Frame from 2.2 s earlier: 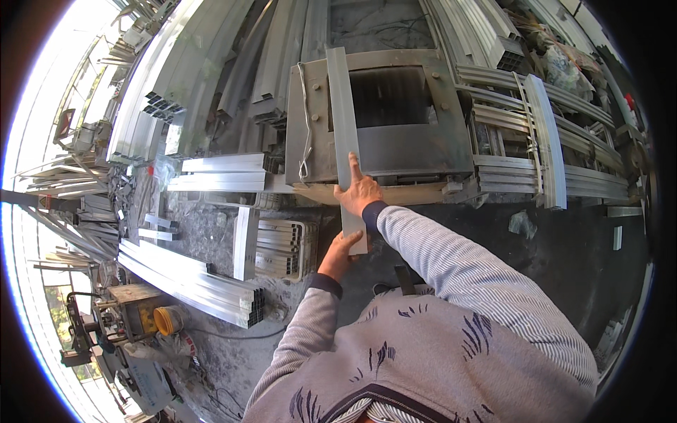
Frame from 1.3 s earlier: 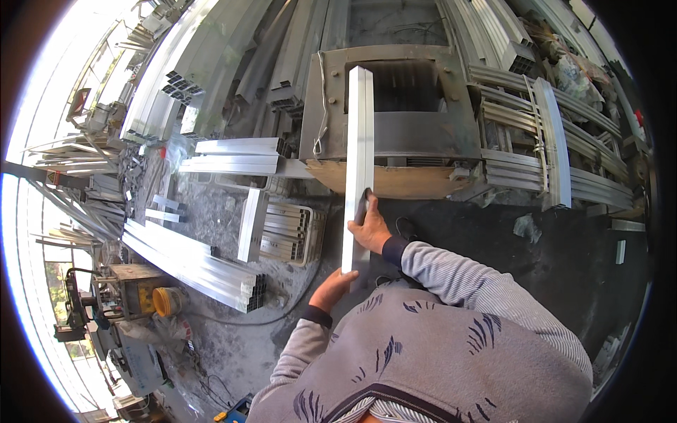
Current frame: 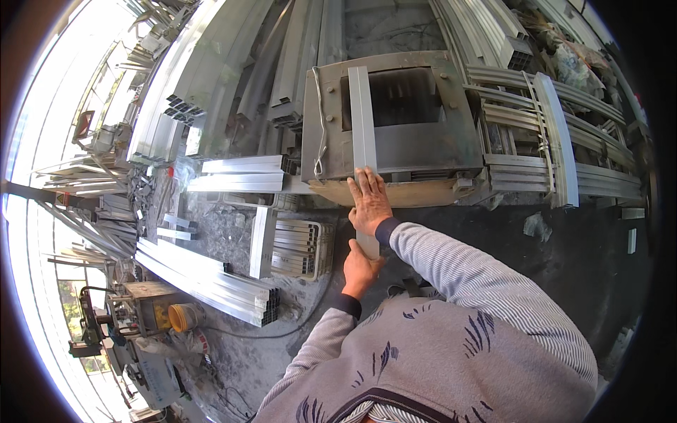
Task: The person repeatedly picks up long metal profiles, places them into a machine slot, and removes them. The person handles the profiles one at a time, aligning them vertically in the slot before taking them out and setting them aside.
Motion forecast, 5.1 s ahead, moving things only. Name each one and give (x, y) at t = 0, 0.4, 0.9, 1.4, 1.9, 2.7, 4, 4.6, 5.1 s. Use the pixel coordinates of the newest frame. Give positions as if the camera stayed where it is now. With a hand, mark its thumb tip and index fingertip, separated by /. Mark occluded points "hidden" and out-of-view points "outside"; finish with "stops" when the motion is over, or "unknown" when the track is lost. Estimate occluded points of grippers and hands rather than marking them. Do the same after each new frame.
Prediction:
pair of aluminum rectangular tubes: (364, 159) (363, 193) (351, 111) (351, 101) (361, 167) (360, 226) (372, 154) (362, 149) (372, 199)
left hand: (381, 257)/(359, 249) (377, 292)/(356, 284) (369, 201)/(347, 193) (372, 184)/(348, 176) (378, 265)/(357, 258) (357, 320)/(339, 310) (385, 237)/(386, 236) (375, 233)/(377, 232) (379, 288)/(379, 285)
right hand: (355, 208)/(352, 179) (353, 250)/(350, 220) (341, 156)/(339, 128) (341, 140)/(339, 113) (350, 224)/(348, 190) (366, 266)/(348, 249) (360, 151)/(382, 130) (353, 152)/(367, 126) (361, 210)/(377, 181)

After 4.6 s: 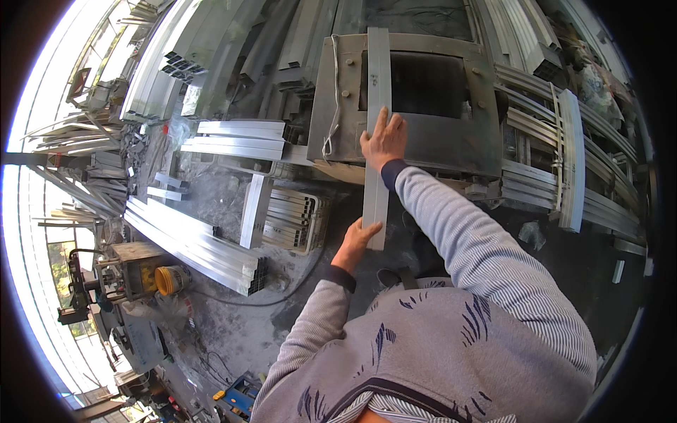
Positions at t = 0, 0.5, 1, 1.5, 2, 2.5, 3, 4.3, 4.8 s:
pair of aluminum rectangular tubes: (378, 132) (380, 187) (381, 132) (384, 102) (379, 145) (372, 187) (376, 189) (382, 133) (386, 167)
left hand: (379, 224)/(380, 221) (375, 278)/(374, 274) (384, 222)/(382, 222) (388, 184)/(387, 187) (381, 235)/(381, 234) (371, 275)/(371, 271) (374, 282)/(372, 276) (385, 218)/(382, 220) (385, 254)/(380, 251)
right hand: (367, 134)/(386, 109) (367, 196)/(388, 169) (369, 128)/(387, 103) (373, 98)/(389, 76) (367, 144)/(384, 118) (360, 189)/(379, 161) (363, 199)/(381, 172) (371, 127)/(386, 103) (374, 161)/(391, 134)

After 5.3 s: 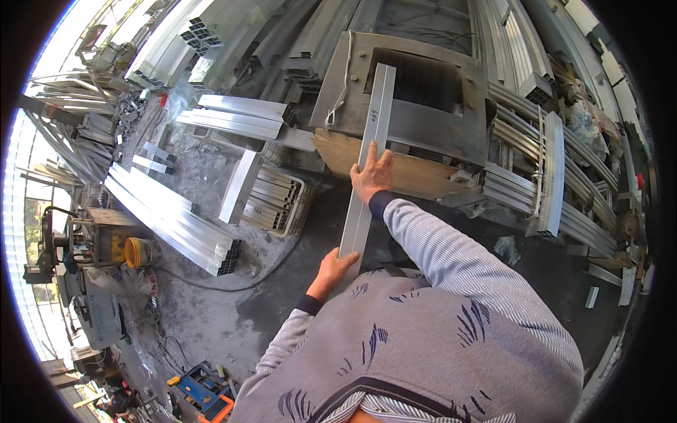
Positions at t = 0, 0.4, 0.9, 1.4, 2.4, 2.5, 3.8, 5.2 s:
pair of aluminum rectangular tubes: (369, 164) (368, 144) (389, 74) (376, 119) (382, 83) (383, 79) (365, 160) (381, 117)
left hand: (356, 255)/(350, 254) (360, 234)/(368, 227) (383, 148)/(362, 135) (367, 219)/(348, 204) (371, 173)/(352, 157) (373, 163)/(354, 147) (356, 263)/(338, 251) (373, 212)/(354, 196)
right hand: (356, 166)/(376, 141) (373, 132)/(376, 121) (373, 82)/(379, 62) (359, 143)/(362, 116) (364, 101)/(368, 79) (366, 92)/(370, 72) (346, 194)/(350, 166) (364, 136)/(368, 111)

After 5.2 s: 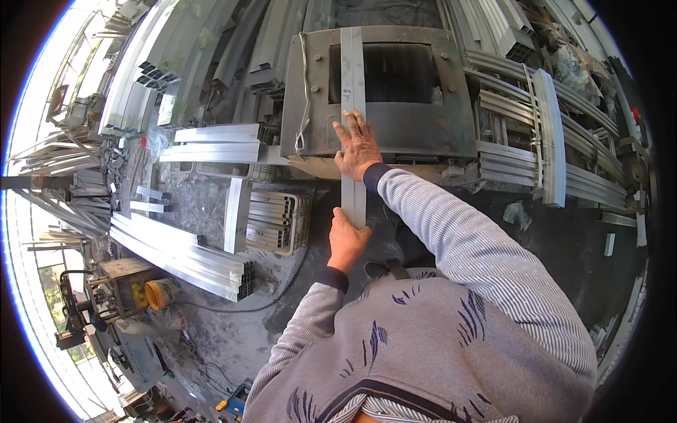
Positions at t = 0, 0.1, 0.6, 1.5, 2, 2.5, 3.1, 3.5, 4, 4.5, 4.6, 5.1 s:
pair of aluminum rectangular tubes: (353, 125) (354, 127) (346, 153) (347, 207) (353, 213) (356, 211) (358, 158) (355, 81) (352, 130) (352, 175) (352, 181) (352, 112)
left hand: (366, 227)/(344, 215) (366, 230)/(344, 218) (357, 255)/(335, 245) (354, 294)/(335, 286) (342, 289)/(336, 277) (360, 292)/(360, 285) (364, 247)/(363, 240) (363, 152)/(362, 154) (362, 220)/(361, 214) (359, 266)/(358, 258) (359, 273)/(359, 265) (362, 201)/(360, 195)
right hand: (340, 150)/(338, 122) (340, 153)/(337, 124) (332, 184)/(329, 155) (343, 221)/(357, 193) (353, 226)/(357, 219) (357, 233)/(372, 209) (341, 168)/(354, 136) (339, 82)/(353, 57) (337, 146)/(346, 114) (336, 196)/(346, 165) (336, 205)/(346, 174) (336, 125)/(347, 95)

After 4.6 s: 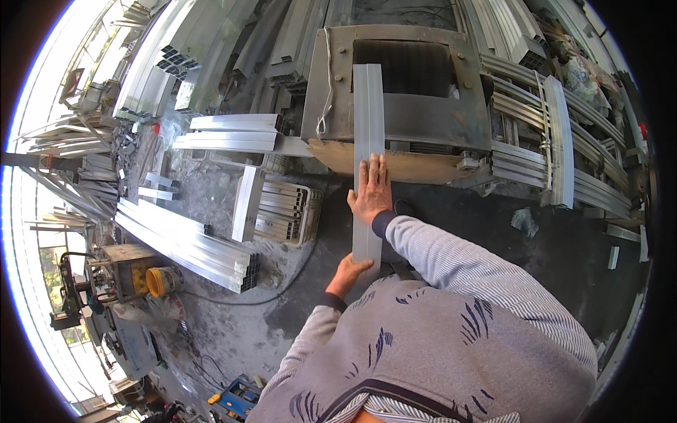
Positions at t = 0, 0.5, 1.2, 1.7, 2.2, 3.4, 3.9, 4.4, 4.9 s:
pair of aluminum rectangular tubes: (369, 169) (373, 102) (397, 122) (384, 155) (361, 163) (371, 121) (361, 176) (372, 75) (376, 102)
left hand: (371, 263)/(371, 256) (378, 188)/(377, 184) (398, 204)/(396, 200) (383, 242)/(380, 235) (365, 256)/(366, 248) (381, 222)/(352, 207) (370, 276)/(344, 265) (383, 160)/(351, 141) (388, 200)/(357, 183)
right hand: (352, 191)/(365, 161) (357, 114)/(369, 86) (382, 129)/(392, 102) (366, 166)/(380, 135) (344, 178)/(356, 145) (354, 141)/(368, 110) (343, 207)/(357, 174) (355, 84)/(366, 59) (359, 121)/(369, 92)

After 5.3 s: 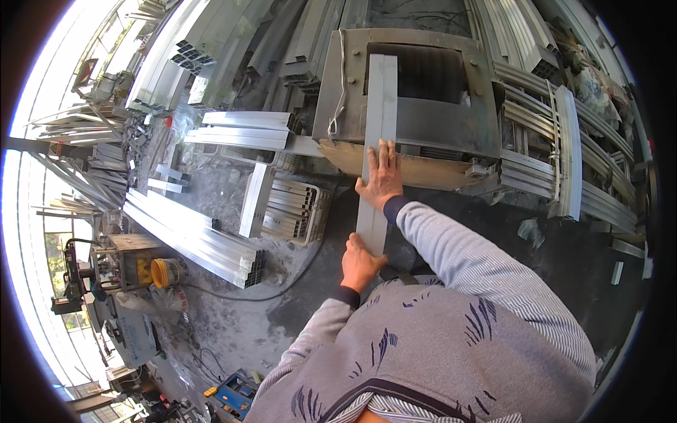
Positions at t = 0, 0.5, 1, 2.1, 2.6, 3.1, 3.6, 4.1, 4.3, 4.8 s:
pair of aluminum rectangular tubes: (379, 151) (375, 138) (390, 70) (390, 162) (397, 125) (389, 81) (393, 135) (388, 170) (385, 181) (386, 68)
left hand: (384, 255)/(358, 239) (381, 243)/(353, 226) (401, 141)/(370, 123) (397, 261)/(373, 243) (406, 219)/(379, 196) (404, 157)/(374, 139) (404, 229)/(375, 208) (392, 263)/(368, 245) (387, 275)/(365, 258) (400, 136)/(368, 116)
right hand: (361, 179)/(371, 147) (358, 165)/(369, 134) (374, 67)/(385, 44) (376, 182)/(386, 148) (386, 133)/(395, 103) (376, 79)/(386, 55) (381, 141)/(389, 110) (375, 180)/(384, 145) (373, 195)/(384, 160) (373, 63)/(385, 40)

